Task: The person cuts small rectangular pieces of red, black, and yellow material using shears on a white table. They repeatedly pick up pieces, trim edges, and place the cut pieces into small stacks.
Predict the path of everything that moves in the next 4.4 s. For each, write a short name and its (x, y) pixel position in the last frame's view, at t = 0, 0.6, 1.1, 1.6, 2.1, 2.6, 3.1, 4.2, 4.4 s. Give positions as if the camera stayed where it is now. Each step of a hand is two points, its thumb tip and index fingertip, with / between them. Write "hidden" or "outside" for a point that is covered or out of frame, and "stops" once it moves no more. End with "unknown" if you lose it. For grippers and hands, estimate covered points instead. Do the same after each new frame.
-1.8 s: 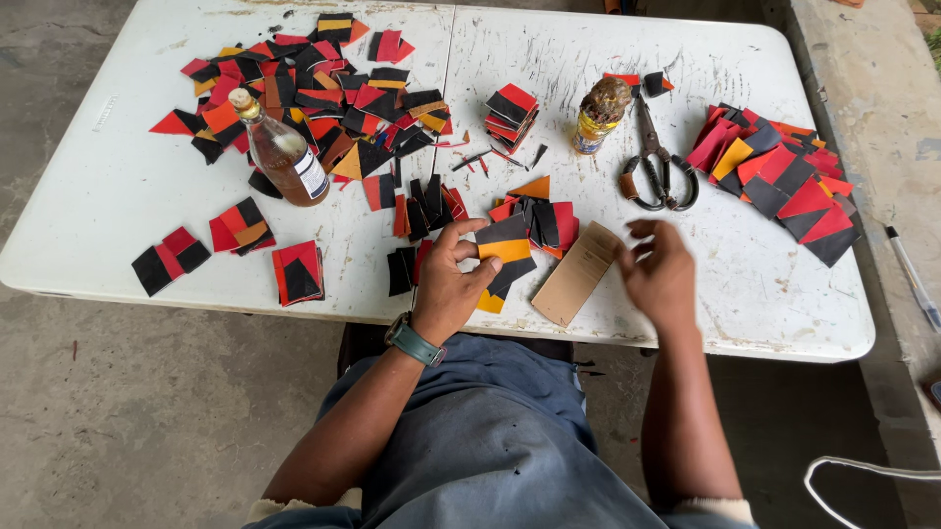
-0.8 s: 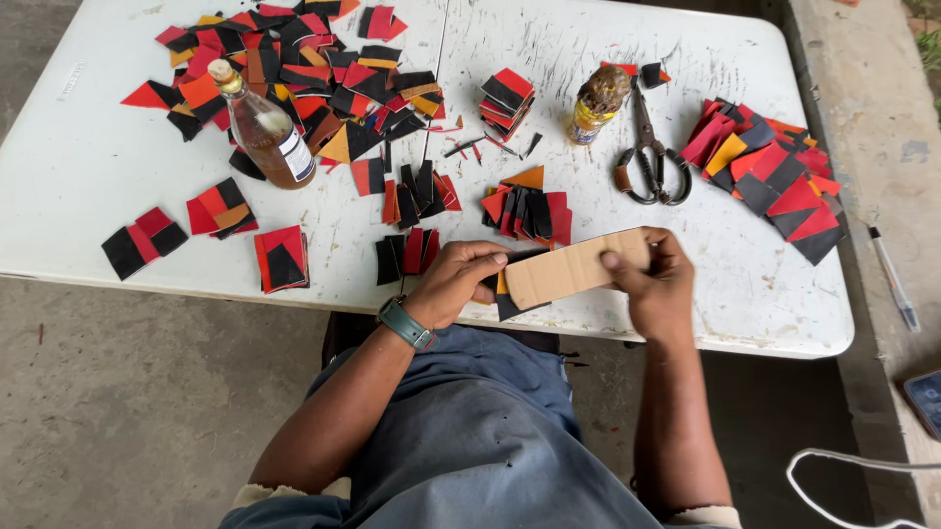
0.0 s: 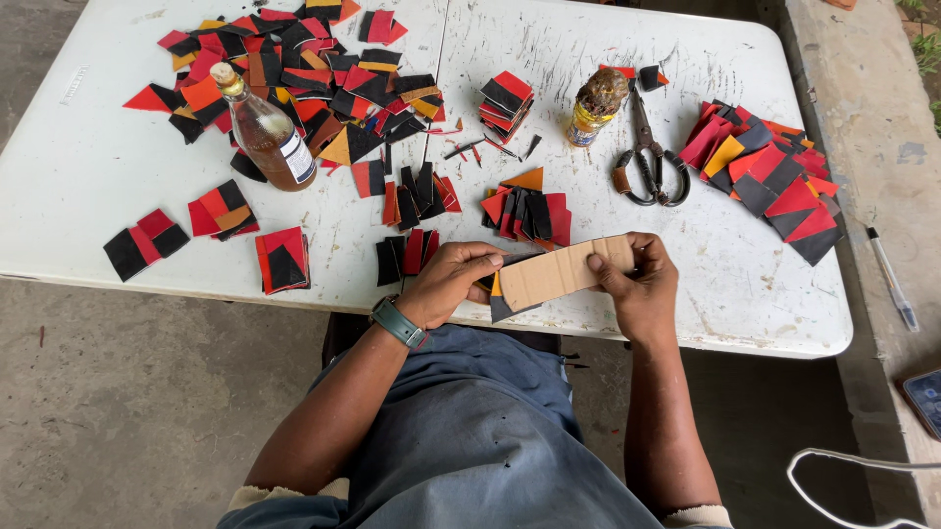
large metal shears: (645, 145) (645, 145) (645, 145) (645, 145) (644, 149) (654, 157) (783, 212) (567, 292) (558, 291)
brown cardboard template: (566, 272) (565, 272) (574, 263) (586, 263) (593, 286) stops
black patch with yellow stripe: (498, 288) (511, 285) (522, 273) (518, 256) (500, 237) (491, 230) (493, 223) (522, 223) (533, 219)
left hand: (499, 258)/(513, 260) (533, 260)/(524, 255) (546, 238)/(529, 238) (510, 255)/(509, 221) (489, 241)/(489, 227) (472, 233)/(457, 187) (494, 232)/(484, 212) (538, 238)/(538, 200) (552, 230)/(552, 191)
right hand: (595, 256)/(614, 244) (595, 258)/(602, 243) (607, 255)/(617, 244) (619, 256)/(635, 248) (642, 170)/(663, 162) (650, 189)/(676, 197) (693, 231)/(706, 245) (537, 325)/(539, 329) (525, 317)/(536, 329)

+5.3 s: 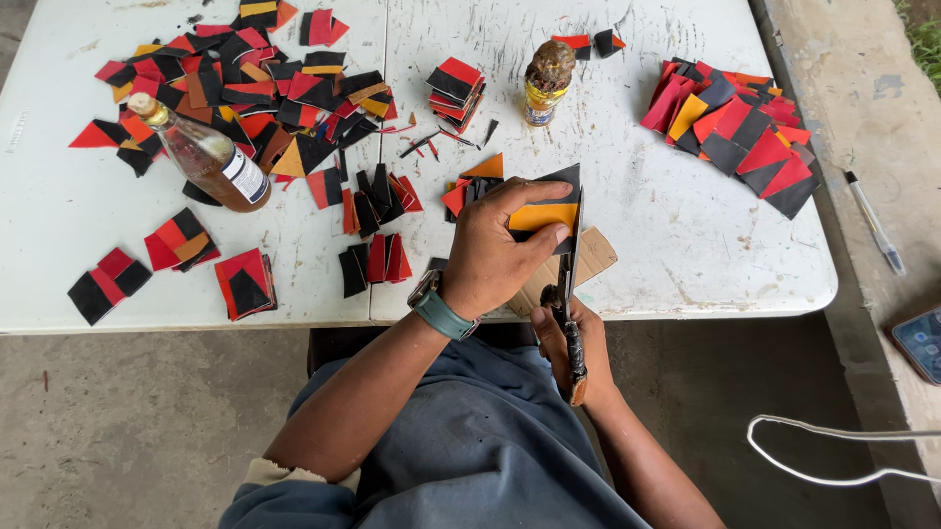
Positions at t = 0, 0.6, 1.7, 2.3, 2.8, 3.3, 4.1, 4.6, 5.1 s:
large metal shears: (566, 291) (625, 285) (720, 226) (712, 219) stops
black patch with yellow stripe: (544, 215) (610, 239) (589, 197) stops
black patch with yellow wedge: (444, 282) (444, 282) (444, 282) (444, 282) (444, 282) (444, 282) (444, 282) (448, 287) (295, 272)
left hand: (564, 229)/(563, 188) (620, 256)/(631, 215) (585, 201)/(588, 167) (423, 212)/(407, 187) (380, 256)/(369, 236) (377, 270)/(365, 245) (423, 285)/(419, 269) (442, 286)/(432, 267) (312, 267)/(299, 264)
right hand: (533, 307)/(545, 328) (586, 301)/(589, 312) (695, 262)/(740, 242) (637, 215)/(641, 217) (646, 357)/(658, 334) (549, 306)/(550, 293) (500, 260)/(533, 275) (465, 288)/(480, 251) (444, 235)/(439, 212)

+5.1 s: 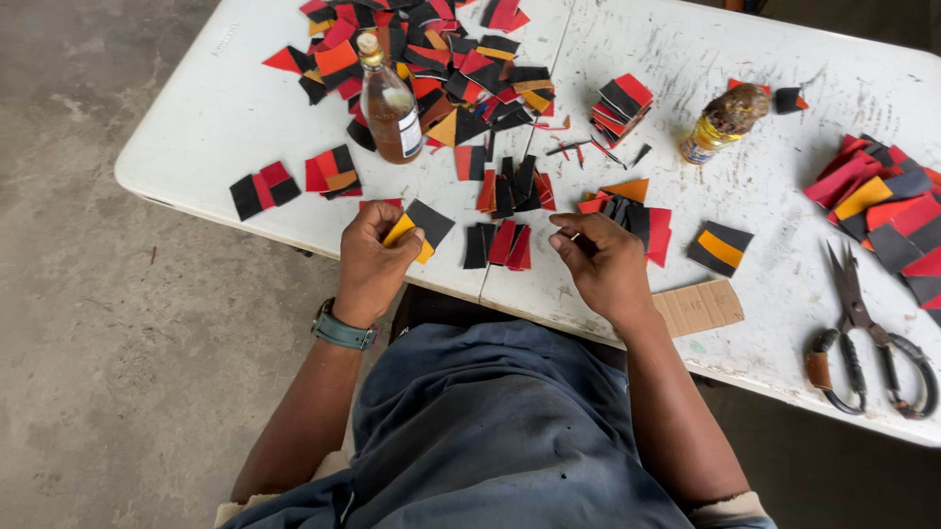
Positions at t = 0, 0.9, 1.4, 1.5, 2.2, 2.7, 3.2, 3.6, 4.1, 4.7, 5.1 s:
black patch with yellow wedge: (419, 231) (438, 236) (435, 247) (432, 247) (437, 233) (463, 233) (522, 252) (546, 265) (546, 269) (551, 279) (543, 280)
small black strip: (478, 245) (478, 245) (474, 246) (474, 247) (485, 236) (540, 244) (571, 232) (585, 241) (581, 243) (580, 249) (570, 247)
left hand: (421, 231)/(410, 224) (454, 241)/(449, 228) (441, 248)/(441, 240) (437, 245)/(439, 237) (447, 233)/(448, 217) (468, 235)/(468, 221) (514, 254)/(530, 237) (522, 255)/(541, 243) (519, 252)/(543, 248) (487, 239)/(548, 246) (502, 252)/(534, 250)
right hand: (555, 240)/(557, 217) (476, 263)/(483, 218) (480, 255)/(488, 232) (481, 251)/(487, 233) (501, 228)/(492, 220) (534, 253)/(537, 240) (573, 236)/(572, 221) (576, 245)/(572, 228) (570, 248)/(566, 228) (567, 226)/(554, 236) (555, 253)/(545, 235)

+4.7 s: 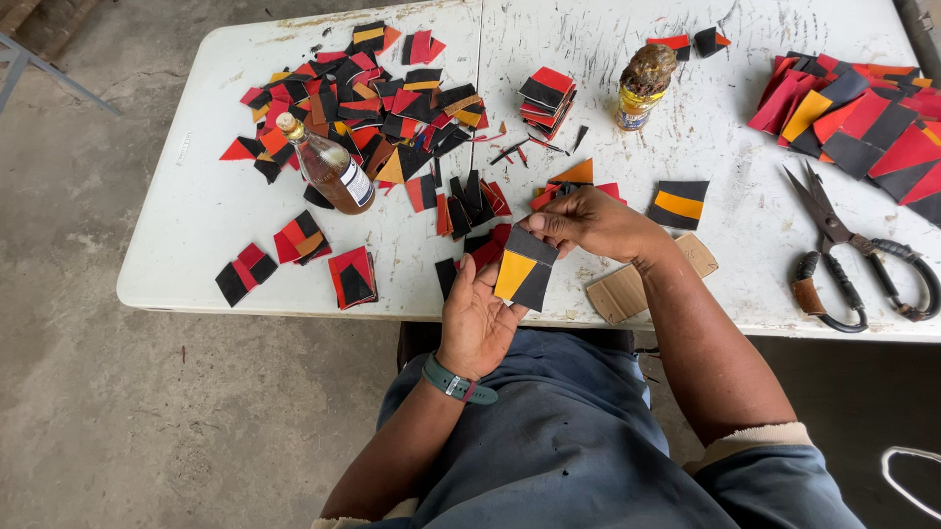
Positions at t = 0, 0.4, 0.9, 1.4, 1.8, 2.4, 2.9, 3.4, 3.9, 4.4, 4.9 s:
brown cardboard template: (635, 287) (635, 287) (635, 287) (635, 287) (647, 281) (633, 288) (598, 303) stops
black patch with yellow wedge: (522, 279) (517, 281) (520, 285) (537, 289) (561, 293) (555, 294) (548, 270) (542, 271) (541, 266) (540, 261) (547, 272)
small black strip: (532, 245) (525, 246) (528, 251) (540, 255) (568, 262) (556, 263) (588, 255) (586, 266) (582, 263) (584, 262) (585, 279)
left hand: (462, 256)/(523, 245) (481, 264)/(512, 253) (477, 264)/(520, 253) (541, 267)/(533, 282) (550, 269)/(558, 271) (539, 270)/(551, 271) (563, 290)/(563, 253) (562, 288)/(557, 254) (559, 281)/(554, 242) (558, 257)/(558, 232) (568, 255)/(571, 249)
right hand: (533, 222)/(528, 234) (530, 251)/(518, 236) (535, 235)/(522, 231) (553, 259)/(535, 228) (653, 325)/(663, 268) (624, 326)/(629, 295) (586, 274)/(584, 248) (591, 290)/(584, 255) (582, 283)/(585, 253) (582, 264)/(592, 260) (591, 255)/(591, 243)

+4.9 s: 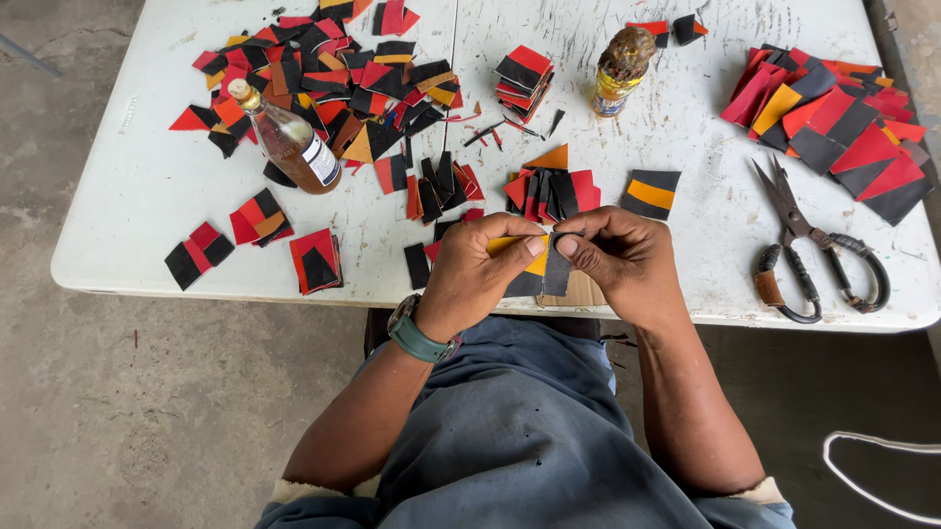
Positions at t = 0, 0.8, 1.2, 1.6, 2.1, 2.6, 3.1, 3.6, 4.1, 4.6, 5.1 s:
large metal shears: (795, 225) (795, 225) (795, 225) (795, 225) (795, 231) (826, 310) (662, 322) (663, 327) (679, 331) (752, 316) (789, 249)
black patch with yellow wedge: (519, 260) (515, 237) (521, 236) (528, 262) (549, 237) (579, 235) (642, 255) (650, 258) (662, 280) (640, 266) (649, 196)
small black strip: (557, 267) (555, 228) (560, 225) (557, 261) (553, 205) (588, 200) (669, 226) (674, 229) (684, 246) (658, 235) (657, 200)
left hand: (540, 243)/(544, 236) (535, 243)/(535, 217) (539, 251)/(531, 215) (543, 274)/(542, 244) (549, 247)/(536, 202) (596, 245)/(602, 212) (657, 270)/(667, 225) (667, 273)/(676, 228) (677, 295)/(689, 254) (655, 282)/(662, 236) (649, 200)/(659, 172)
right hand: (564, 244)/(564, 231) (559, 244)/(563, 229) (564, 248)/(565, 234) (557, 276)/(562, 268) (797, 286)/(840, 257) (740, 336)/(759, 341) (620, 349)/(626, 364) (619, 339)/(624, 366) (632, 342)/(629, 358) (705, 318)/(724, 340) (784, 293)/(821, 272)

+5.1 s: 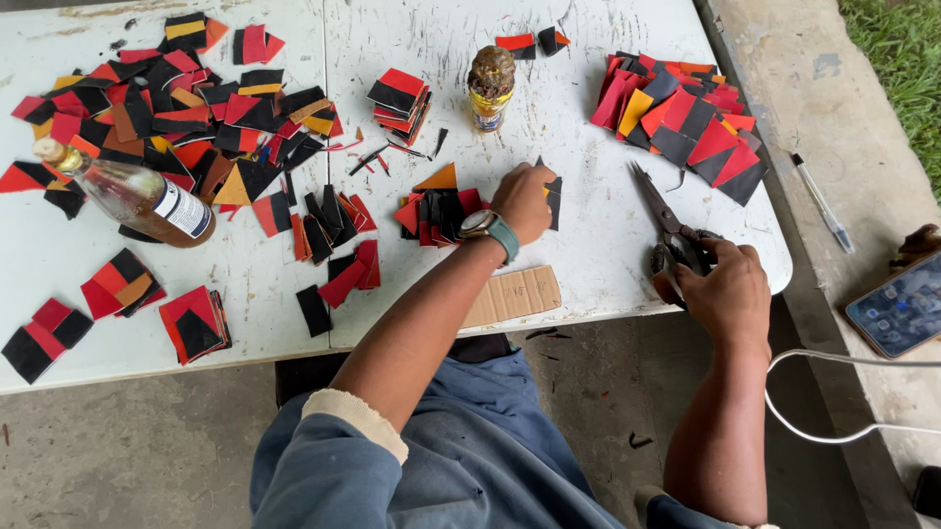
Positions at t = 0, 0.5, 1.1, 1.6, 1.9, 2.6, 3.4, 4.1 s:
small black strip: (549, 207) (543, 174) stops
black and crimson patch: hidden hidden hidden (480, 230) (499, 205) (426, 244) stops
red and black patch: hidden hidden hidden hidden (479, 215) (389, 206) (294, 291) (307, 295)
left hand: (551, 201)/(555, 174) (374, 170)/(350, 134) (342, 287)/(329, 271) (461, 198)/(483, 194) (465, 218)/(474, 218) (391, 224)/(383, 200) (298, 287)/(284, 279) (306, 287)/(290, 273)
right hand: (680, 271)/(707, 247) (626, 267)/(641, 265) (520, 214)/(522, 186) (497, 230)/(497, 221) (503, 218)/(509, 197) (451, 227)/(454, 191) (419, 257)/(441, 265) (387, 275)/(357, 244)

